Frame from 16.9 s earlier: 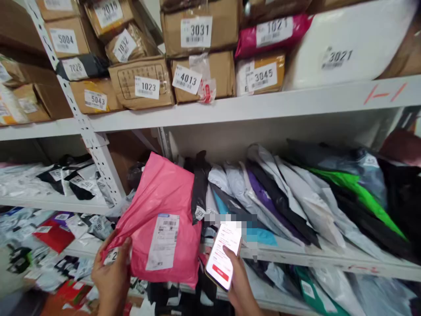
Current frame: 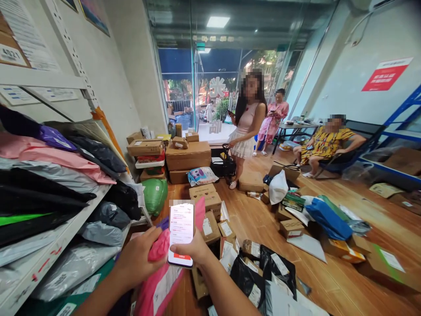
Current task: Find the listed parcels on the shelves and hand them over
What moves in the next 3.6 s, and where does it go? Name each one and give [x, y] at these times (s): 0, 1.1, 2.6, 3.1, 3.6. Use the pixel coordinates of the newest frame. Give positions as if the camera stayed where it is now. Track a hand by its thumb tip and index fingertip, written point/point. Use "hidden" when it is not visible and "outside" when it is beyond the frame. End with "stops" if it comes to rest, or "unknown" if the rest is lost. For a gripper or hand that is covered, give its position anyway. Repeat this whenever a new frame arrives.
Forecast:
pink plastic mailer bag: [161, 268] [143, 302] [177, 280] [166, 283] [163, 287]
purple plastic mailer bag: [162, 226] [142, 264] [110, 313] outside outside
smartphone: [181, 233] [203, 262] [188, 219] [167, 208] [175, 212]
left hand: [164, 252]/[164, 241] [124, 301]/[127, 290] [159, 228]/[159, 218] [140, 222]/[135, 219] [143, 223]/[140, 215]
right hand: [170, 252]/[174, 226] [206, 302]/[202, 245] [166, 247]/[177, 218] [128, 236]/[150, 205] [146, 249]/[162, 205]

